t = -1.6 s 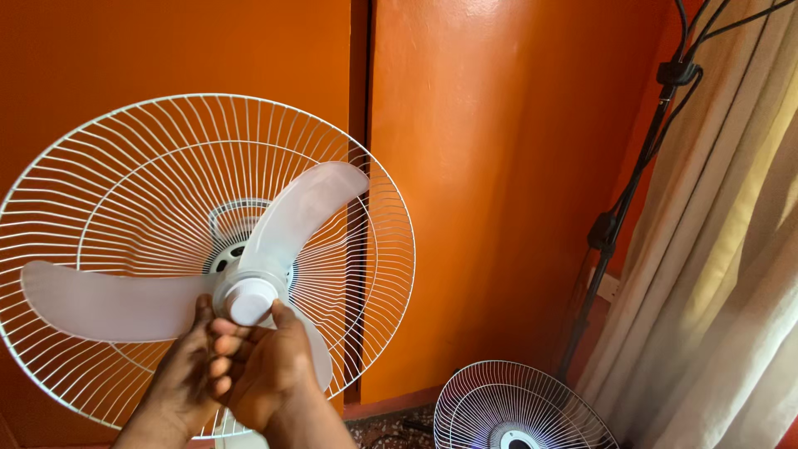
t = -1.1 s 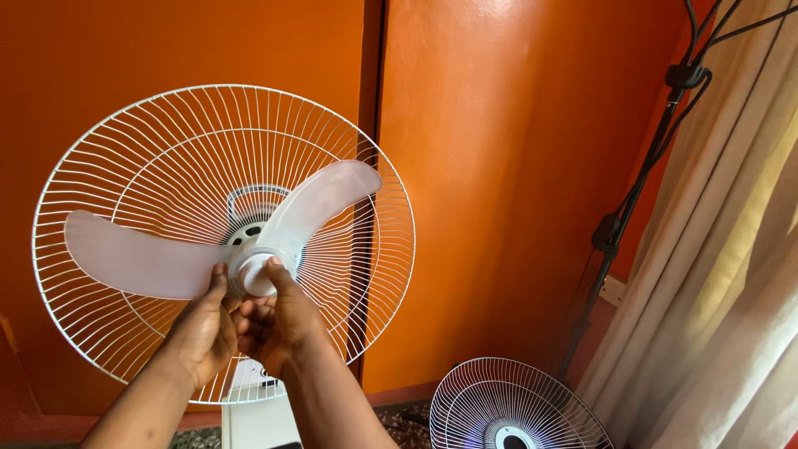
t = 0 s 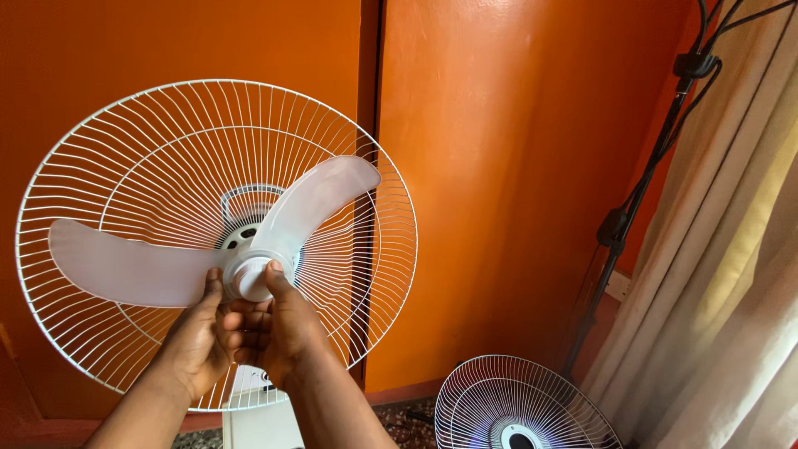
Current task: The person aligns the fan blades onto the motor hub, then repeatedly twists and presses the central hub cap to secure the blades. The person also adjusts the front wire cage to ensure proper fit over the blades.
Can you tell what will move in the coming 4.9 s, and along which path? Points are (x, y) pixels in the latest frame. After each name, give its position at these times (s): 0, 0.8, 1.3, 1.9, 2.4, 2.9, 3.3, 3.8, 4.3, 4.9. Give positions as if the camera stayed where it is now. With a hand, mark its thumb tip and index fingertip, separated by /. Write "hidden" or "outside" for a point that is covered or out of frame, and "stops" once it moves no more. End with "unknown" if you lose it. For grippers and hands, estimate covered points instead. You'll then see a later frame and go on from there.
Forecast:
left hand: (211, 270)/(252, 290) (216, 264)/(254, 288) (202, 271)/(243, 270) (204, 275)/(235, 278) (205, 270)/(236, 275) (203, 273)/(233, 275) (201, 275)/(238, 282) (223, 303)/(252, 318) (220, 242)/(206, 243) (267, 233)/(277, 244)
right hand: (280, 265)/(236, 307) (282, 258)/(236, 296) (227, 266)/(264, 310) (224, 289)/(271, 292) (214, 287)/(275, 300) (217, 297)/(277, 305) (218, 292)/(276, 310) (235, 266)/(262, 319) (234, 271)/(261, 327) (235, 269)/(257, 334)

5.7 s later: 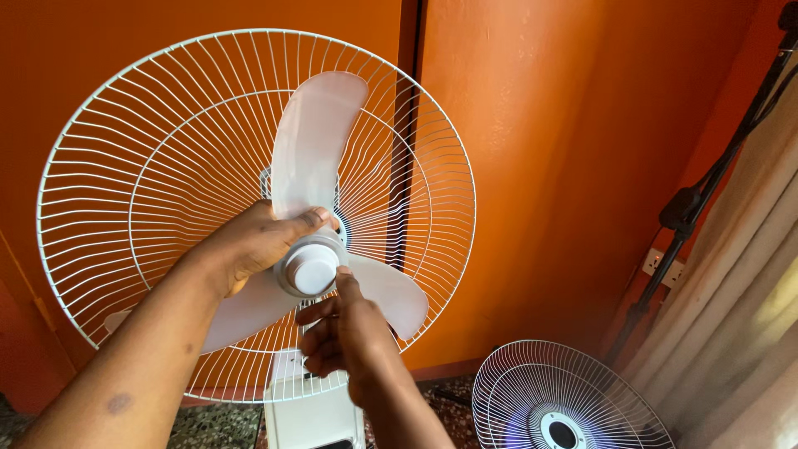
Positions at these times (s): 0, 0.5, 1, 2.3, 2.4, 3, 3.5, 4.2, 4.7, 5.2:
right hand: (351, 270)/(307, 323) (304, 256)/(305, 270) (265, 297)/(288, 274) (299, 301)/(324, 253) (299, 300)/(326, 252) (295, 284)/(346, 275) (302, 259)/(327, 307) (333, 252)/(308, 315) (347, 269)/(327, 300) (312, 302)/(339, 292)

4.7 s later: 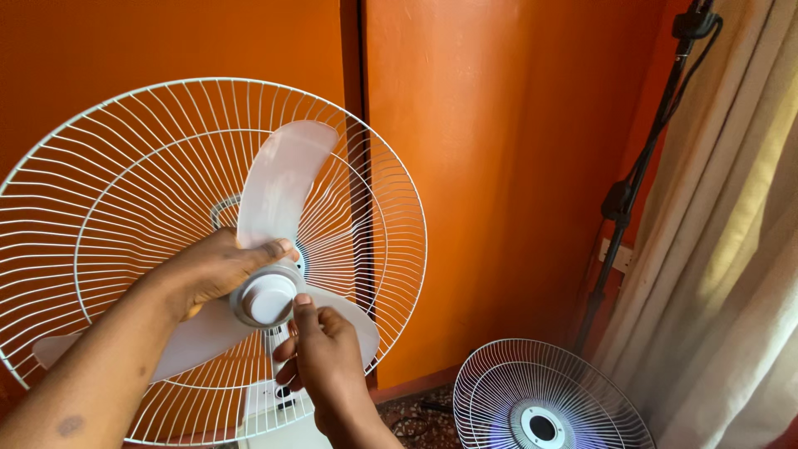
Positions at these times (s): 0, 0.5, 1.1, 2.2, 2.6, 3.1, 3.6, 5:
left hand: (292, 243)/(293, 257) (290, 248)/(289, 266) (285, 247)/(292, 264) (286, 242)/(292, 261) (277, 244)/(287, 261) (245, 249)/(258, 258) (137, 251)/(8, 272) (274, 322)/(269, 280)
right hand: (305, 295)/(289, 328) (272, 332)/(300, 319) (245, 339)/(274, 297) (238, 347)/(311, 284) (230, 365)/(259, 309) (197, 403)/(223, 350) (255, 310)/(290, 281) (296, 285)/(326, 311)

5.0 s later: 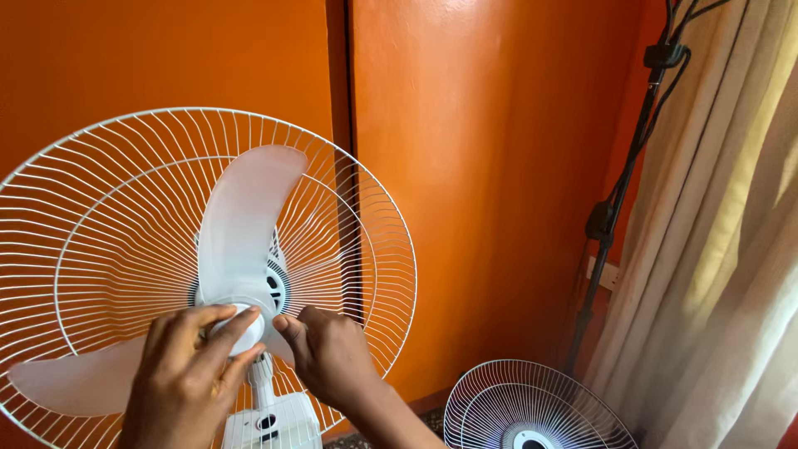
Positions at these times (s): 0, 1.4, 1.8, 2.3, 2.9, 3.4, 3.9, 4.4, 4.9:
translucent three-blade fan rotor: (237, 302) (220, 321) (215, 322) (213, 314) (210, 336) (212, 332) (219, 324) (219, 329) (204, 335)
white round hub cap: (236, 328) (199, 356) (202, 351) (200, 341) (214, 363) (225, 351) (225, 349) (223, 357) (205, 364)
left hand: (256, 357)/(250, 314) (247, 411)/(247, 387) (216, 377)/(214, 347) (154, 429)/(195, 381) (84, 434)/(150, 404) (92, 434)/(208, 408) outside/(145, 417) (49, 447)/(185, 382) outside/(179, 381)
right hand: (278, 319)/(308, 343) outside/(251, 445) (253, 426)/(297, 345) outside/(252, 374) (210, 413)/(245, 318) (274, 348)/(243, 285) outside/(280, 386) (230, 446)/(262, 334) (227, 423)/(227, 334)

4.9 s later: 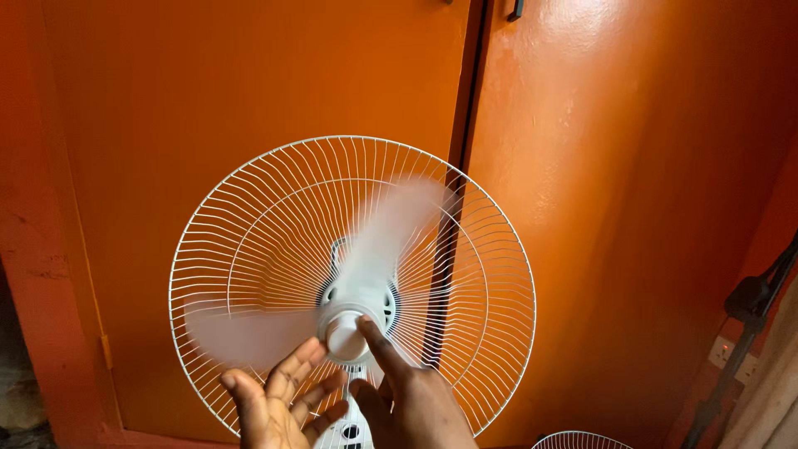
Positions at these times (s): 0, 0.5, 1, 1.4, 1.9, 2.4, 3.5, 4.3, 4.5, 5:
translucent three-blade fan rotor: (352, 312) (362, 310) (382, 314) (385, 309) (386, 317) (392, 310) (370, 303) (364, 314) (362, 310) (406, 311)
white round hub cap: (349, 335) (356, 329) (382, 334) (382, 327) (383, 337) (390, 329) (412, 330) (396, 337) (391, 334) (379, 328)
left hand: (220, 364)/(313, 345) (230, 353)/(330, 358) (242, 349)/(250, 343) (296, 351)/(306, 344) (300, 340)/(305, 327) (305, 320)/(311, 312) (342, 337)/(351, 330) (331, 331)/(335, 334) (322, 329)/(334, 333) (377, 365)/(344, 299)
right hand: (359, 389)/(366, 316) (388, 369)/(354, 305) (405, 336)/(421, 363) (386, 370)/(402, 322) (368, 361)/(405, 344) (371, 355)/(411, 305) (394, 345)/(413, 307) (379, 389)/(411, 324) (367, 396)/(400, 325) (431, 316)/(479, 260)

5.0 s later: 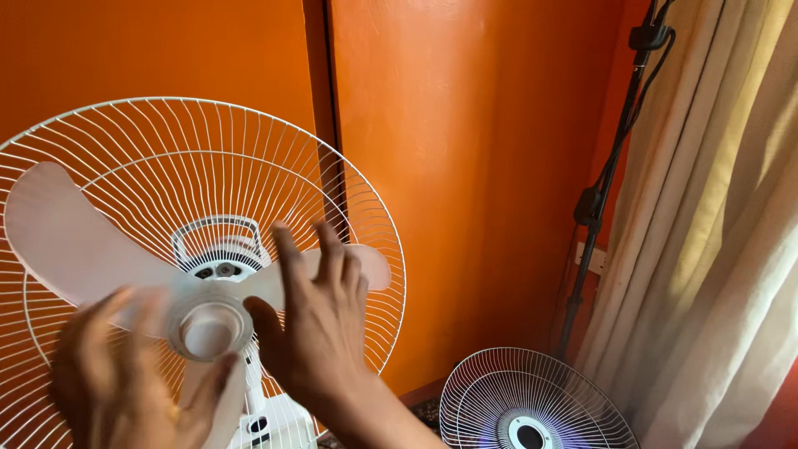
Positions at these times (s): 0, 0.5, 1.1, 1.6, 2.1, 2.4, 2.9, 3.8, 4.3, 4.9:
translucent three-blade fan rotor: (209, 307) (213, 299) (207, 307) (204, 303) (211, 306) (226, 300) (228, 297) (222, 301) (225, 289) (223, 293)
white round hub cap: (209, 331) (204, 327) (199, 331) (199, 329) (206, 327) (224, 322) stops
left hand: (219, 372)/(146, 312) (207, 365)/(217, 323) (216, 365)/(162, 397) (170, 314)/(236, 338) (162, 319)/(248, 332) (185, 321)/(238, 340) (194, 314)/(252, 330) (163, 336)/(246, 351) (188, 326)/(251, 334) (173, 326)/(244, 343)
right hand: (253, 302)/(286, 228) (262, 320)/(294, 331) (257, 333)/(288, 346) (256, 339)/(282, 349) (259, 349)/(280, 360) (261, 359)/(264, 377) (267, 356)/(272, 371) (268, 356)/(272, 368) (267, 350)/(259, 378) (265, 345)/(269, 379)

